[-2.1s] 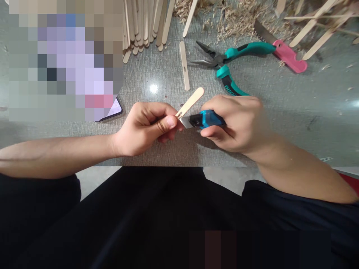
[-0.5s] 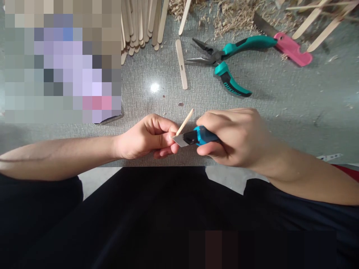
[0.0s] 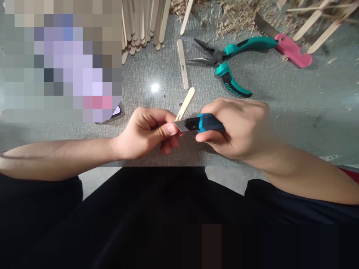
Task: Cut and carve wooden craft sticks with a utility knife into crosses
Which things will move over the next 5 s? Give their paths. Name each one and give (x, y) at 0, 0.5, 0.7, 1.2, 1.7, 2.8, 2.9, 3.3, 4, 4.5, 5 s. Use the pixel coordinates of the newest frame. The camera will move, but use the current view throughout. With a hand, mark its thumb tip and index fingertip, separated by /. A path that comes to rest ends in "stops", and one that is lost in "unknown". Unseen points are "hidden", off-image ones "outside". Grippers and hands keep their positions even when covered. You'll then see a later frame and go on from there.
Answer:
slotted wooden craft stick: (180, 114) (176, 111) (176, 110) (174, 110) (178, 115) (177, 119) (177, 120) (177, 120) (176, 129) (176, 133) (176, 138)
blue utility knife: (211, 123) (218, 121) (222, 116) (213, 116) (211, 121) (211, 125) (210, 123) (212, 123) (205, 132) (210, 133) (203, 137)
left hand: (195, 132)/(176, 137) (192, 124)/(173, 134) (190, 124)/(173, 132) (185, 119)/(176, 128) (184, 128)/(177, 139) (191, 136)/(171, 138) (191, 136)/(171, 137) (191, 136)/(172, 137) (194, 150)/(165, 137) (191, 158)/(165, 142) (186, 158)/(165, 144)
right hand: (192, 139)/(200, 123) (188, 138)/(209, 114) (195, 133)/(208, 114) (195, 128)/(204, 119) (199, 132)/(202, 124) (201, 139)/(202, 127) (201, 138)/(202, 126) (201, 138)/(201, 125) (195, 147)/(202, 132) (200, 152)/(208, 134) (193, 155)/(204, 139)

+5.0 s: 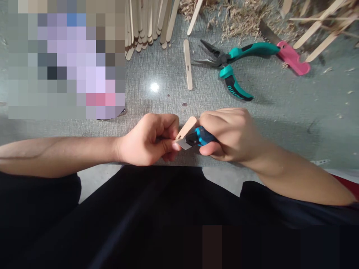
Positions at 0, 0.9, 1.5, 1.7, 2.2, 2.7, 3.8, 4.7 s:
left hand: (189, 157)/(169, 143) (197, 158)/(168, 142) (189, 157)/(169, 144) (181, 151)/(169, 144) (182, 149)/(168, 145) (186, 148)/(170, 144) (194, 156)/(169, 141) (194, 156)/(167, 142)
right hand: (198, 155)/(206, 139) (201, 155)/(205, 136) (202, 154)/(209, 136) (202, 155)/(205, 134) (203, 150)/(203, 127) (201, 149)/(199, 128) (204, 152)/(199, 132) (203, 154)/(208, 133)

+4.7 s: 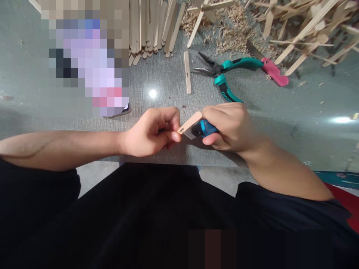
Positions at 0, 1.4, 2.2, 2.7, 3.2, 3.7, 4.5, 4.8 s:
slotted wooden craft stick: (183, 129) (189, 110) (190, 107) (181, 95) (173, 79) (172, 82) (181, 93) (184, 100)
blue utility knife: (209, 128) (229, 115) (222, 112) (210, 110) (203, 101) stops
teal-handled needle-nose pliers: (225, 72) (225, 72) (225, 72) (225, 72) (229, 74) (231, 71) (229, 103) (226, 109)
left hand: (194, 149)/(170, 137) (197, 122)/(176, 121) (199, 112)/(174, 119) (187, 98)/(169, 103) (173, 83)/(162, 91) (171, 86)/(162, 93) (179, 92)/(168, 101) (181, 92)/(172, 105)
right hand: (202, 147)/(206, 133) (209, 127)/(207, 120) (197, 118)/(207, 116) (186, 120)/(197, 104) (218, 86)/(227, 62) (224, 79)/(227, 66) (222, 104)/(216, 94) (214, 112)/(210, 102)

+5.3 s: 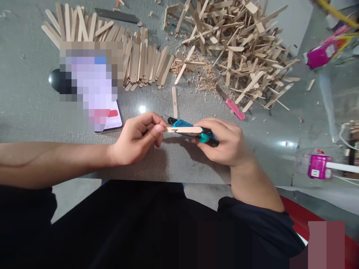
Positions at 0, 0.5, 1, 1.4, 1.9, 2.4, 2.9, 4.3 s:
slotted wooden craft stick: (174, 130) (173, 136) (173, 135) (171, 125) (170, 127) (172, 132) (169, 132) (172, 139)
teal-handled needle-nose pliers: (204, 136) (203, 145) (195, 148) (196, 140) (195, 144) (196, 147) (198, 140) (197, 147)
left hand: (172, 124)/(164, 133) (175, 129)/(163, 136) (174, 134)/(161, 135) (173, 123)/(161, 130) (173, 123)/(161, 127) (177, 131)/(165, 137) (172, 132)/(159, 137) (174, 135)/(163, 142)
right hand: (192, 137)/(191, 133) (190, 151)/(192, 145) (191, 157)/(187, 155) (186, 148)/(184, 144) (184, 151)/(181, 144) (185, 154)/(184, 148) (186, 146)/(186, 142) (188, 154)/(184, 148)

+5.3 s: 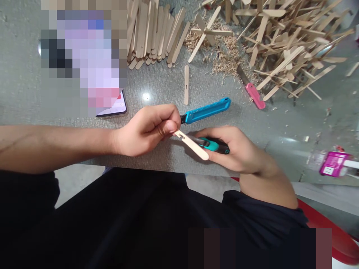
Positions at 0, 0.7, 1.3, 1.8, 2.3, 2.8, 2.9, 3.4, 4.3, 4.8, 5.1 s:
slotted wooden craft stick: (182, 137) (184, 119) (184, 110) (181, 109) (178, 111) (177, 113) (176, 114) (183, 110) (182, 101) (170, 89) (168, 89)
teal-handled needle-nose pliers: (210, 144) (208, 135) (209, 129) (206, 126) (203, 127) (203, 129) (203, 129) (213, 125) (252, 100) (269, 103) (237, 126)
left hand: (190, 126)/(169, 134) (188, 106)/(169, 121) (186, 111)/(173, 119) (191, 117)/(174, 124) (192, 118)/(172, 123) (198, 120)/(176, 129) (200, 121)/(179, 133) (203, 120)/(172, 125) (187, 112)/(168, 113) (176, 99)/(159, 103) (173, 98)/(158, 104)
right hand: (194, 152)/(189, 146) (194, 140)/(190, 134) (197, 132)/(194, 124) (195, 128)/(195, 122) (192, 130)/(192, 121) (193, 132)/(192, 121) (193, 132)/(191, 123) (209, 130)/(202, 118) (238, 108)/(246, 94) (249, 114)/(253, 100) (228, 134)/(233, 126)

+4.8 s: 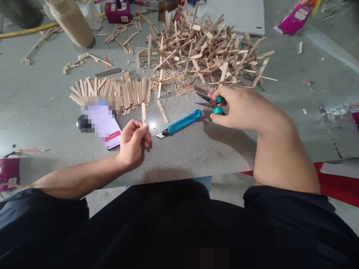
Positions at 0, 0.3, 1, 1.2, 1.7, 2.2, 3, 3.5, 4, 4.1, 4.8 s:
slotted wooden craft stick: (144, 122) (143, 122) (154, 135) (161, 140) (147, 175) (170, 135) (165, 131) (154, 125) (150, 123) (152, 122) (155, 126)
slotted wooden craft stick: (162, 111) (162, 111) (162, 111) (162, 111) (162, 111) (162, 111) (162, 111) (158, 109) (166, 133) (164, 136) (160, 132)
blue utility knife: (182, 123) (182, 123) (180, 125) (178, 124) (193, 110) (207, 101) (195, 102) (191, 100) stops
teal-handled needle-nose pliers: (219, 105) (211, 127) (215, 131) stops
left hand: (148, 126)/(141, 131) (146, 126)/(141, 132) (150, 136)/(153, 136) (152, 138)/(157, 139) (143, 169)/(143, 172) (159, 133)/(157, 140) (164, 135)/(157, 140) (156, 129)/(149, 133) (150, 122)/(145, 131) (151, 123)/(145, 131) (150, 130)/(147, 133)
right hand: (215, 116)/(213, 106) (212, 135)/(211, 128) (180, 131)/(176, 123) (179, 126)/(177, 121) (193, 113)/(187, 105) (206, 103)/(197, 93) (188, 104)/(186, 101) (164, 113)/(165, 116) (164, 138)/(172, 138) (163, 142)/(170, 140) (158, 139)/(165, 140)

